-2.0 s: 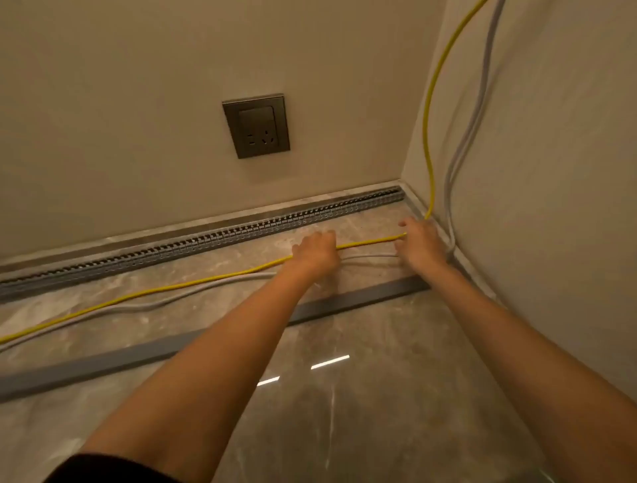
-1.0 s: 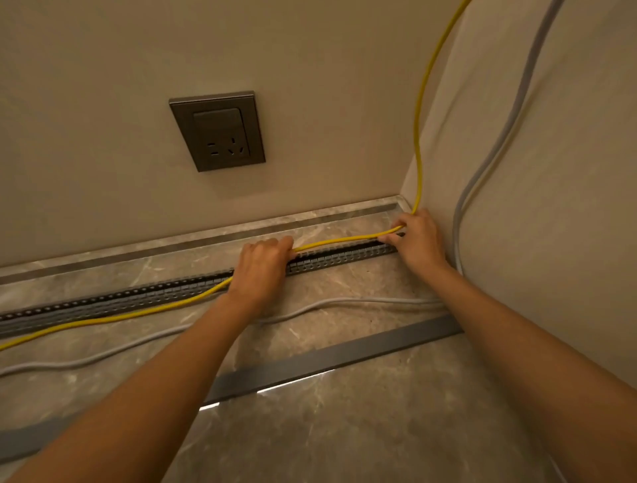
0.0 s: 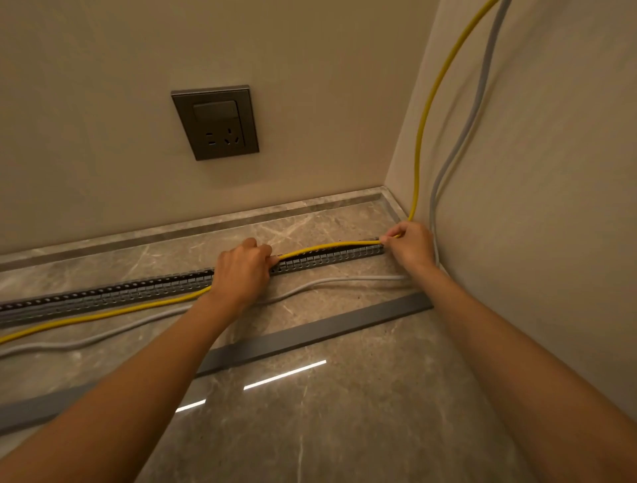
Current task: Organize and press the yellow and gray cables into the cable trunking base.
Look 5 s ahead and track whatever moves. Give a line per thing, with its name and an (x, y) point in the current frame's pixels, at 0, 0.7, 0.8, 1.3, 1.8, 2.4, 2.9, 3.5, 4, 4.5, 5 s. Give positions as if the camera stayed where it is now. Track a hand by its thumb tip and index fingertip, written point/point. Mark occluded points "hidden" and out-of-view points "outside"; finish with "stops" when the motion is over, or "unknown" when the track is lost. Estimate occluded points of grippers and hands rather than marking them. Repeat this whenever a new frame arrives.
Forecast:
yellow cable: (328, 245) (326, 257) (330, 258) (330, 256) (330, 256) (330, 256) (330, 256) (355, 248) (297, 266) (182, 283) (73, 303)
gray cable: (323, 281) (323, 281) (323, 281) (343, 257) (338, 243) (347, 242) (349, 248) (252, 264) (299, 265) (218, 272) (221, 267)
slotted gray trunking base: (194, 283) (194, 281) (195, 282) (199, 282) (199, 282) (199, 282) (199, 282) (209, 278) (146, 297) (95, 297) (95, 297)
left hand: (275, 250)/(263, 257) (259, 250)/(265, 247) (268, 257)/(273, 247) (301, 262)/(293, 260) (282, 248)/(277, 252) (304, 259)/(308, 249) (292, 288)/(297, 278) (312, 261)/(307, 258) (257, 260)/(260, 243) (209, 275)/(209, 267) (192, 307)/(201, 289)
right hand: (383, 237)/(385, 239) (384, 246)/(383, 234) (386, 248)/(385, 237) (374, 260)/(376, 259) (388, 250)/(390, 245) (384, 243)/(377, 237) (385, 242)/(378, 234) (384, 243)/(375, 238) (367, 239)/(366, 234) (251, 266)/(245, 255) (254, 265)/(249, 261)

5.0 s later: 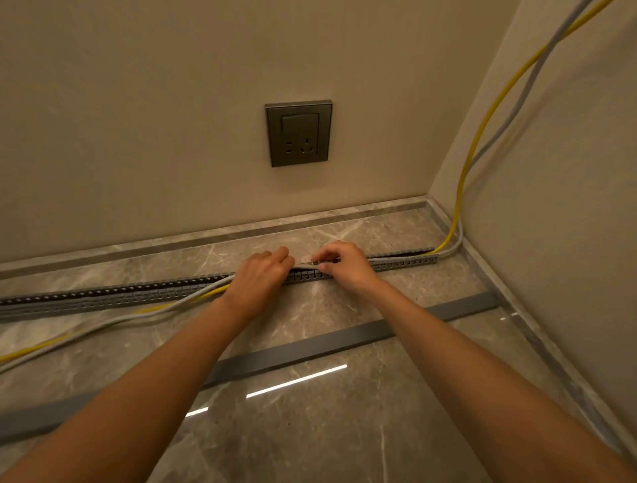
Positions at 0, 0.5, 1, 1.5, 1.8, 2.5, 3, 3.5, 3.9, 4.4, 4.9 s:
yellow cable: (217, 291) (225, 289) (231, 283) (366, 269) (403, 265) (463, 257) (465, 253) (459, 245) (448, 254) (285, 272) (234, 268)
gray cable: (304, 266) (310, 268) (309, 271) (344, 268) (282, 271) (295, 271) (299, 270) (298, 264) (294, 263) (284, 262) (259, 262)
slotted gray trunking base: (199, 285) (199, 285) (199, 285) (199, 285) (199, 285) (306, 276) (300, 275) (290, 272) (274, 274) (180, 287) (180, 287)
left hand: (261, 303)/(273, 287) (271, 299)/(282, 286) (288, 270)/(292, 263) (318, 277)/(323, 263) (341, 264)/(338, 256) (371, 263)/(373, 251) (373, 256)/(371, 249) (361, 252)/(361, 243) (352, 259)/(356, 257) (264, 273)/(257, 247) (228, 260)/(234, 257)
right hand: (319, 266)/(312, 262) (318, 266)/(315, 266) (321, 280)/(314, 271) (363, 265)/(355, 258) (396, 270)/(385, 255) (444, 260)/(436, 252) (435, 236)/(442, 241) (457, 231)/(458, 221) (453, 244)/(460, 226) (325, 247)/(321, 225) (279, 262)/(278, 261)

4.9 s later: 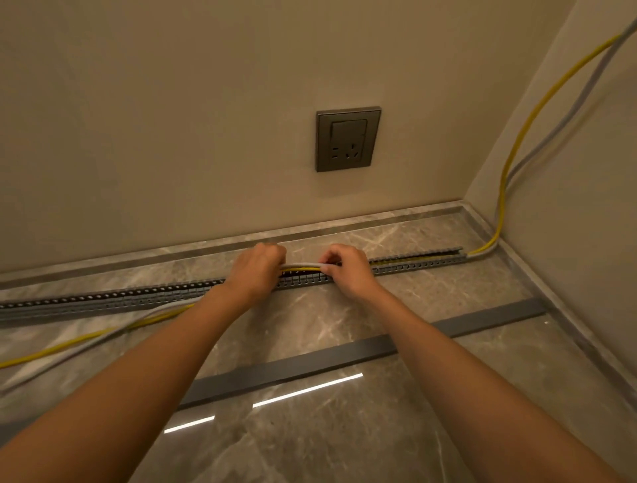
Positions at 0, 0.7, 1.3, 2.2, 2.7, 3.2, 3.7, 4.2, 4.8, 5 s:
yellow cable: (301, 269) (237, 291) (241, 286) (378, 267) (272, 283) (254, 284) (249, 284) (174, 296) stops
gray cable: (302, 265) (316, 271) (322, 277) (294, 275) (286, 277) (254, 279) (253, 279) (186, 287) (186, 288) (181, 288)
left hand: (273, 263)/(278, 260) (282, 296)/(289, 287) (298, 282)/(302, 268) (349, 263)/(346, 258) (344, 266)/(346, 258) (228, 291)/(228, 283) (214, 279)/(218, 274) (245, 285)/(249, 277) (244, 283)/(248, 278) (238, 282)/(243, 281)
right hand: (322, 265)/(319, 264) (327, 269)/(328, 272) (336, 276)/(332, 269) (412, 270)/(402, 260) (402, 263)/(391, 256) (280, 280)/(274, 270) (291, 280)/(284, 281) (283, 284)/(281, 282) (317, 278)/(311, 273) (311, 277)/(305, 273)

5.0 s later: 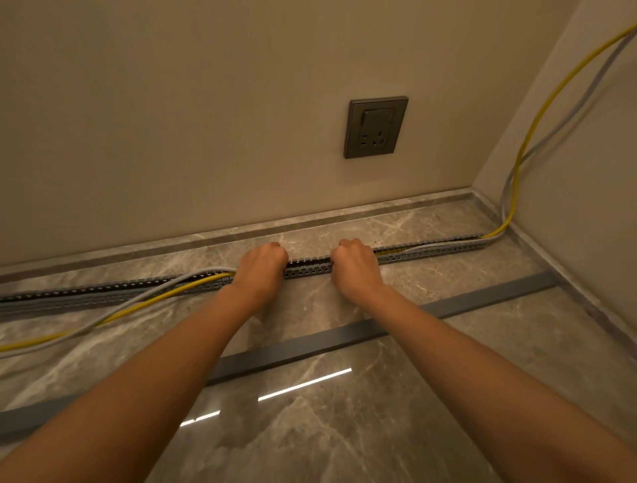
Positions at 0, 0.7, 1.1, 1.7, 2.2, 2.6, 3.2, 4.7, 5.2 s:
yellow cable: (214, 278) (197, 281) (201, 275) (202, 285) (96, 302) (127, 293) (131, 292) (145, 296) outside
gray cable: (221, 269) (201, 274) (204, 267) (207, 273) (214, 273) (224, 277) (228, 278) (150, 300) (127, 293)
left hand: (275, 263)/(277, 263) (169, 285)/(172, 280) (164, 271)/(176, 261) (176, 276)/(178, 272) (186, 273)/(188, 264) (204, 274)/(207, 271) (192, 307)/(193, 296) (102, 337)/(110, 315) (84, 301)/(91, 291)
right hand: (344, 257)/(336, 254) (222, 274)/(225, 271) (221, 275)/(226, 272) (228, 277)/(235, 279) (230, 276)/(229, 269) (235, 277)/(239, 277) (245, 279)/(242, 272) (170, 286)/(167, 276) (154, 291)/(152, 288)

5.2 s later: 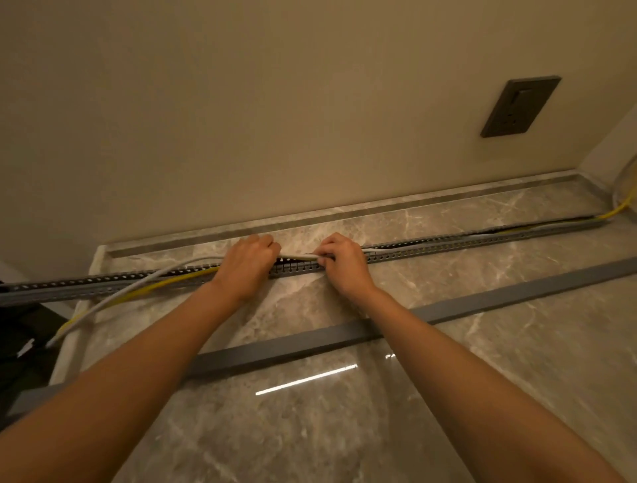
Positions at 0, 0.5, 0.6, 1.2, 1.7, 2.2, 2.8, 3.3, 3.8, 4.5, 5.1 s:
yellow cable: (199, 273) (138, 292) (140, 290) (199, 275) (198, 272) (228, 269) (222, 273) (98, 301) (169, 276) (181, 285) (156, 286)
gray cable: (299, 256) (303, 259) (303, 259) (246, 267) (211, 267) (224, 266) (223, 268) (217, 274) (175, 275) (110, 307) (101, 300)
left hand: (267, 261)/(269, 253) (273, 280)/(272, 273) (273, 274)/(274, 270) (310, 263)/(314, 250) (281, 261)/(285, 255) (191, 269)/(188, 265) (164, 294)/(172, 286) (175, 294)/(173, 294) (101, 266)/(122, 252) (47, 306)/(72, 313) (41, 320)/(24, 325)
right hand: (321, 255)/(314, 253) (323, 257)/(323, 255) (323, 258)/(325, 259) (369, 276)/(356, 260) (339, 263)/(331, 254) (244, 265)/(237, 258) (240, 277)/(234, 270) (245, 274)/(238, 272) (185, 269)/(188, 264) (88, 306)/(82, 288) (80, 303)/(90, 287)

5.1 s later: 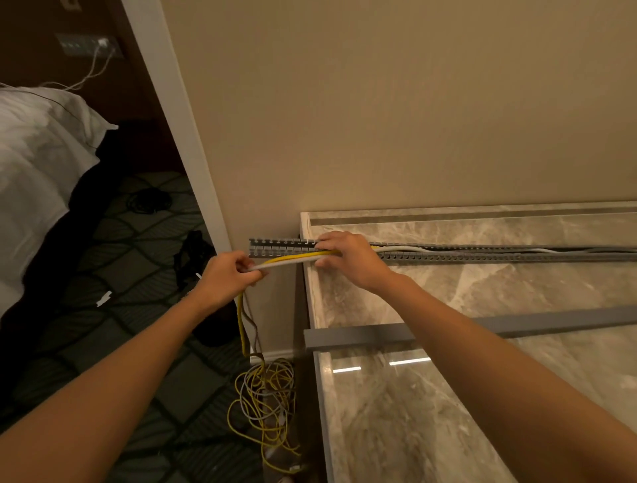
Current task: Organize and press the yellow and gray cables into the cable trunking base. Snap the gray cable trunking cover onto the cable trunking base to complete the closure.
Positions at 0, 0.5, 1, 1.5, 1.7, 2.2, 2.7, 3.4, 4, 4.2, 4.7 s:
yellow cable: (294, 257) (288, 238) (293, 249) (287, 249) (246, 321) (233, 254) outside stops
gray cable: (291, 262) (285, 244) (291, 246) (302, 243) (325, 245) (351, 249) (390, 250) stops
flat gray trunking cover: (493, 326) (493, 326) (493, 326) (493, 326) (493, 326) (493, 326) (493, 326) (493, 326) (528, 305) (557, 301) (575, 290)
left hand: (266, 272)/(259, 274) (253, 243)/(248, 245) (264, 245)/(262, 240) (270, 238)/(267, 239) (286, 241)/(289, 236) (311, 248)/(305, 244) (379, 250)/(376, 244) (462, 268)/(457, 254) (632, 313)/(604, 296) outside outside
right hand: (316, 262)/(315, 249) (318, 251)/(315, 244) (322, 252)/(321, 253) (346, 244)/(334, 247) (367, 247)/(358, 247) (399, 257)/(391, 242) (442, 265)/(417, 245) (563, 272)/(543, 253) outside outside outside

